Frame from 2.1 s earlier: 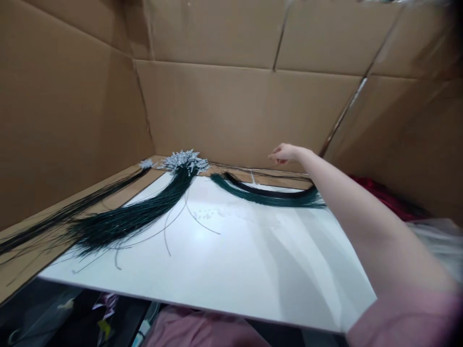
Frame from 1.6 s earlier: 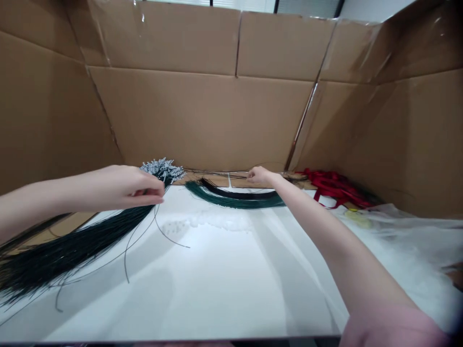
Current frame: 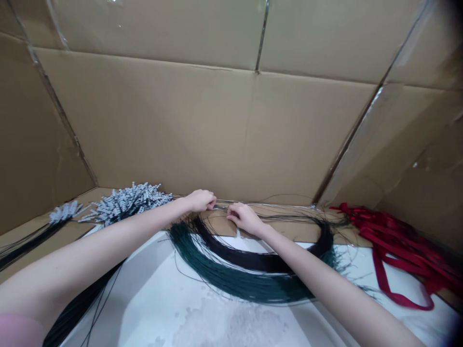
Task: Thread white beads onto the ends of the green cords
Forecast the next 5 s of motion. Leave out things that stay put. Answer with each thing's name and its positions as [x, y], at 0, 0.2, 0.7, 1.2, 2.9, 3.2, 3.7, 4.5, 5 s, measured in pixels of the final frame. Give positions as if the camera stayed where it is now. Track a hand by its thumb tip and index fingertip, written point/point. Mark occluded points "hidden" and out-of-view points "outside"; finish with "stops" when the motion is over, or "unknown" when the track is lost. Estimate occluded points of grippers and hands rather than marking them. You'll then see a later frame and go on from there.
single dark green cord: [221, 205] [221, 205] [224, 204] [227, 206] [209, 213] [203, 214] [158, 234] [134, 273] [123, 281]
left hand: [214, 208]/[211, 206] [212, 204]/[209, 203] [222, 203]/[216, 204] [228, 203]/[219, 207] [147, 203]/[133, 209] [139, 190]/[128, 197] [65, 190]/[61, 215] [23, 249]/[38, 261] outside/[28, 265]
right hand: [229, 217]/[230, 218] [229, 212]/[229, 213] [227, 206]/[229, 209] [230, 205]/[229, 206] [336, 174]/[329, 173] [332, 179]/[325, 181] [308, 209]/[291, 217] [271, 245]/[258, 266] [280, 237]/[267, 248]

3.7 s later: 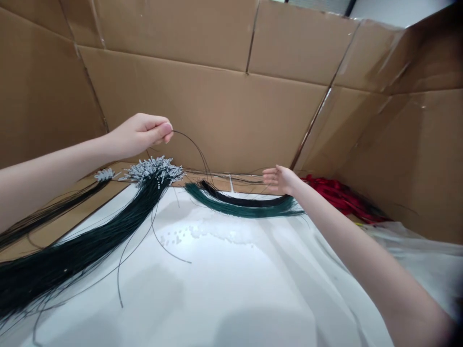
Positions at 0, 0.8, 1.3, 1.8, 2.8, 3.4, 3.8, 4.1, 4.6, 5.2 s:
single dark green cord: [201, 154] [194, 167] [189, 170] [178, 157] [186, 159] [187, 169] [211, 262] outside [263, 330] [239, 323]
left hand: [175, 128]/[164, 143] [167, 145]/[159, 159] [163, 147]/[155, 160] [132, 122]/[129, 143] [139, 110]/[142, 143] unknown
right hand: [277, 166]/[266, 171] [252, 180]/[244, 189] [257, 176]/[249, 183] [248, 190]/[246, 196] [211, 185]/[195, 192] [234, 167]/[219, 171] [266, 160]/[249, 158] [267, 172]/[250, 176] [250, 191]/[233, 211] [253, 186]/[236, 203]

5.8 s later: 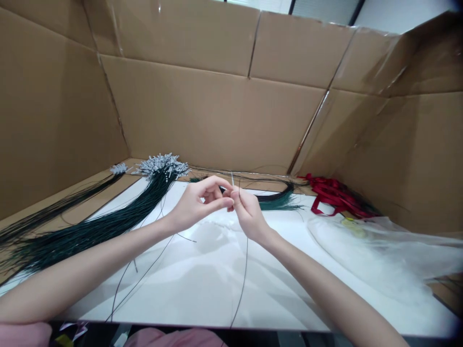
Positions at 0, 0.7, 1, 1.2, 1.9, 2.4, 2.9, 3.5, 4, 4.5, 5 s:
single dark green cord: [245, 278] [238, 276] [237, 273] [237, 271] [230, 271] [230, 270] [240, 269] [253, 280] [257, 283] [262, 285] [262, 282]
left hand: [232, 199]/[230, 192] [228, 192]/[223, 194] [221, 182]/[216, 187] [222, 182]/[217, 186] [221, 181]/[218, 183] [223, 184]/[218, 186] [230, 199]/[223, 198] [227, 220]/[221, 222] [225, 230]/[219, 228] [215, 222]/[215, 223] [217, 216]/[214, 217]
right hand: [235, 189]/[227, 203] [224, 201]/[216, 199] [232, 201]/[219, 188] [231, 203]/[219, 191] [224, 210]/[211, 199] [228, 206]/[225, 199] [228, 200]/[224, 215] [228, 223]/[224, 232] [226, 229]/[228, 242] [228, 228]/[229, 235] [230, 226]/[232, 233]

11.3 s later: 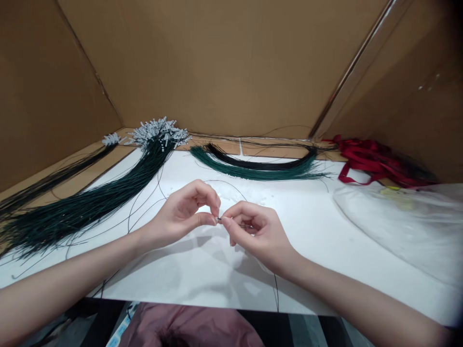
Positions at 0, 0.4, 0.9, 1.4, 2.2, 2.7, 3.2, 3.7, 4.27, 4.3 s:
left hand: [218, 219]/[214, 208] [219, 219]/[215, 209] [214, 218]/[217, 220] [214, 219]/[216, 219] [217, 222]/[217, 211] [219, 222]/[219, 209] [219, 224]/[220, 208] [214, 221]/[219, 211] [215, 217]/[219, 205] [214, 212]/[217, 202]
right hand: [222, 221]/[223, 227] [223, 222]/[222, 227] [223, 222]/[224, 226] [225, 222]/[227, 229] [227, 225]/[226, 231] [228, 223]/[232, 230] [226, 224]/[228, 231] [226, 224]/[230, 229] [233, 225]/[231, 230] [232, 224]/[231, 230]

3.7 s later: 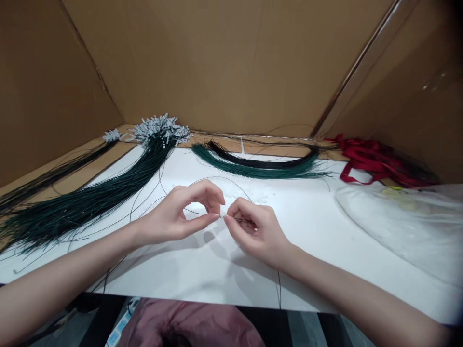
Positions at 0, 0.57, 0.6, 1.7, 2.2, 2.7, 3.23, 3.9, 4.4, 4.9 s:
small white bead: [222, 215] hidden hidden [238, 222] [240, 217] [242, 214] [243, 212] [245, 211] hidden hidden
small white bead: hidden hidden hidden hidden [213, 191] [217, 210] [223, 211] stops
left hand: [217, 219]/[222, 209] [218, 215]/[222, 203] [216, 210]/[220, 200] [212, 191]/[209, 191] [211, 187]/[210, 190] [219, 212]/[216, 202] [222, 213]/[222, 213] stops
right hand: [228, 222]/[233, 227] [235, 223]/[234, 228] [234, 222]/[233, 228] [226, 220]/[227, 227] [228, 216]/[231, 223] [231, 212]/[231, 219] [232, 210]/[232, 218] [234, 208]/[236, 217] stops

